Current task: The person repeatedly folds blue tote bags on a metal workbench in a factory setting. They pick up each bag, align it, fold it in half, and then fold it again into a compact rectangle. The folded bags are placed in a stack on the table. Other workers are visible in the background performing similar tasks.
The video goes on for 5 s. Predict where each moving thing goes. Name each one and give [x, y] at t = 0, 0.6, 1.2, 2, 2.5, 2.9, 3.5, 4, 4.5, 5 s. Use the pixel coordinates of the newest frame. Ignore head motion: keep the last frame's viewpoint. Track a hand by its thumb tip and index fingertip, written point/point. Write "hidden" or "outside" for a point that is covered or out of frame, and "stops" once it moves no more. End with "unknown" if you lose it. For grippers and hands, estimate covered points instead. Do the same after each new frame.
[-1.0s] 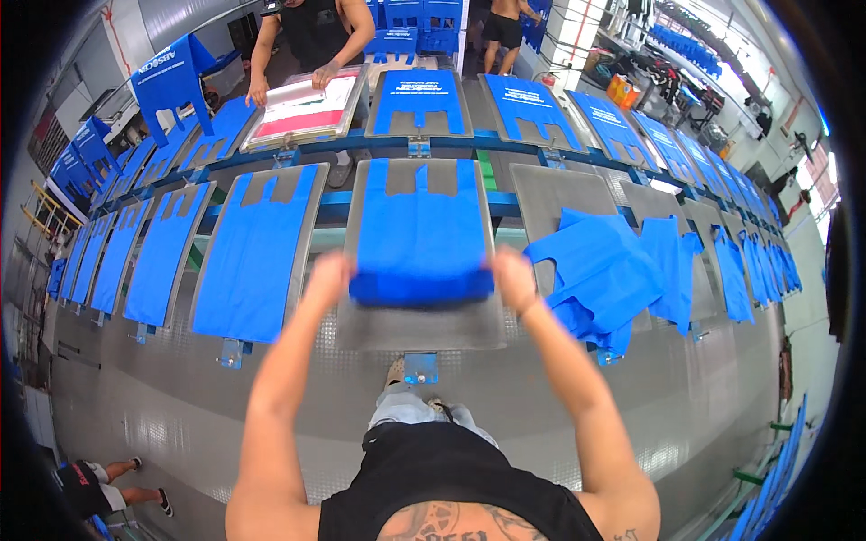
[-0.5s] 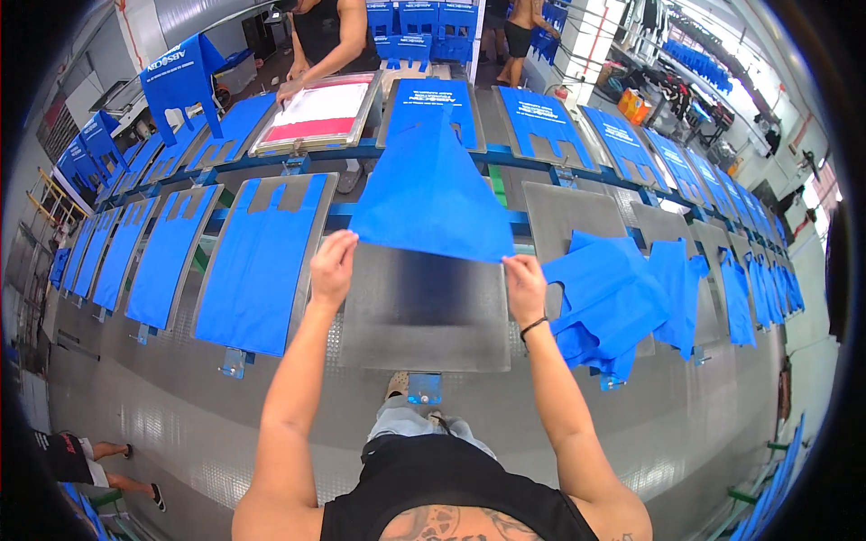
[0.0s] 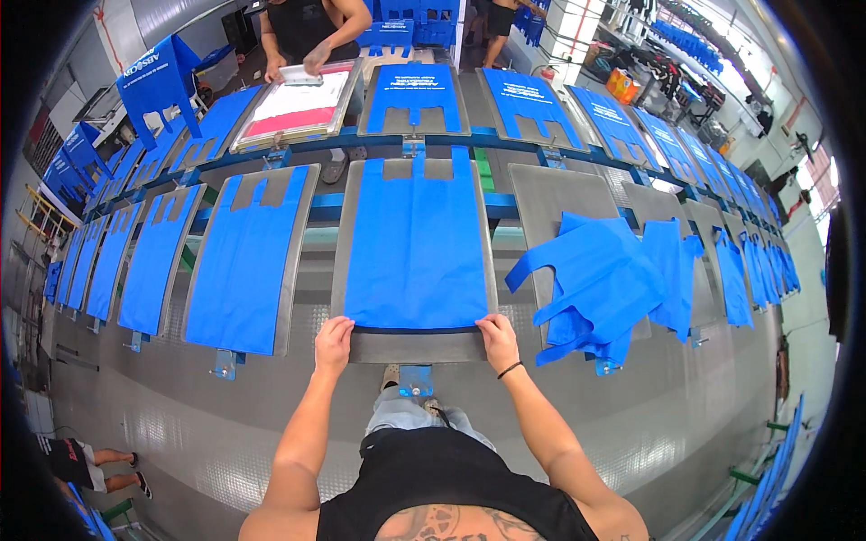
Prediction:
blue tote bag: [417, 250] [419, 264] [417, 274] [416, 274] [427, 272] [474, 259] stops
blue tote bag: [598, 280] [598, 280] [598, 280] [598, 280] [598, 280] [583, 287] [667, 313] [675, 438] [672, 390] [677, 372]
blue tote bag: [609, 346] [609, 346] [609, 346] [609, 346] [609, 346] [609, 346] [586, 251] [592, 287] [589, 287] [573, 295]
left hand: [351, 325]/[351, 321] [352, 345]/[352, 341] [346, 356]/[350, 350] [337, 369]/[350, 360] [335, 379]/[349, 367] [515, 283]/[513, 270] [555, 237]/[546, 218] [560, 213]/[559, 195] [560, 265]/[550, 232] [539, 228]/[519, 233]
right hand: [482, 327]/[479, 322] [486, 344]/[480, 340] [487, 357]/[480, 351] [489, 370]/[479, 361] [489, 381]/[479, 367] [641, 302]/[658, 309] [705, 333]/[703, 328] [698, 456]/[691, 458] [660, 340]/[658, 338] [713, 356]/[707, 357]

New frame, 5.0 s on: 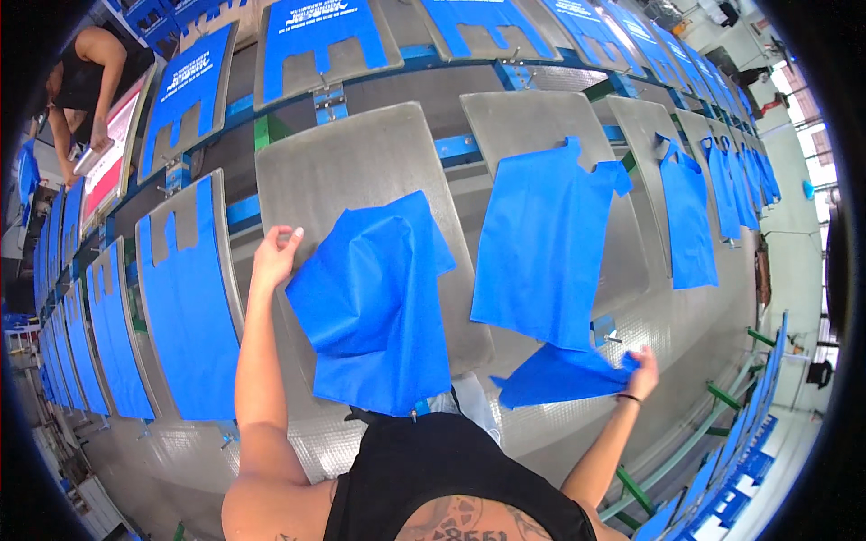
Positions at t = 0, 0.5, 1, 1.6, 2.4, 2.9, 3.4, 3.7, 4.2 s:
blue tote bag: [568, 376] [550, 362] [615, 322] [517, 361] stops
blue tote bag: [376, 300] [379, 297] [362, 297] [365, 294] [372, 293] [276, 8] [355, 162] [359, 218] [365, 240]
blue tote bag: [544, 243] [544, 243] [544, 243] [576, 223] [555, 257] stops
left hand: [299, 231]/[287, 237] [331, 370]/[309, 354] [319, 366]/[309, 367] [322, 370]/[316, 377] [295, 346]/[292, 315] [60, 121]/[67, 81] [289, 265]/[282, 251] [306, 311]/[301, 301] [315, 342]/[312, 343]
right hand: [633, 353]/[627, 347] [568, 327]/[577, 334] [677, 272]/[686, 270] [644, 263]/[641, 257] [463, 330]/[445, 322] outside [455, 241]/[452, 237] [457, 291]/[455, 289] [468, 322]/[461, 320]

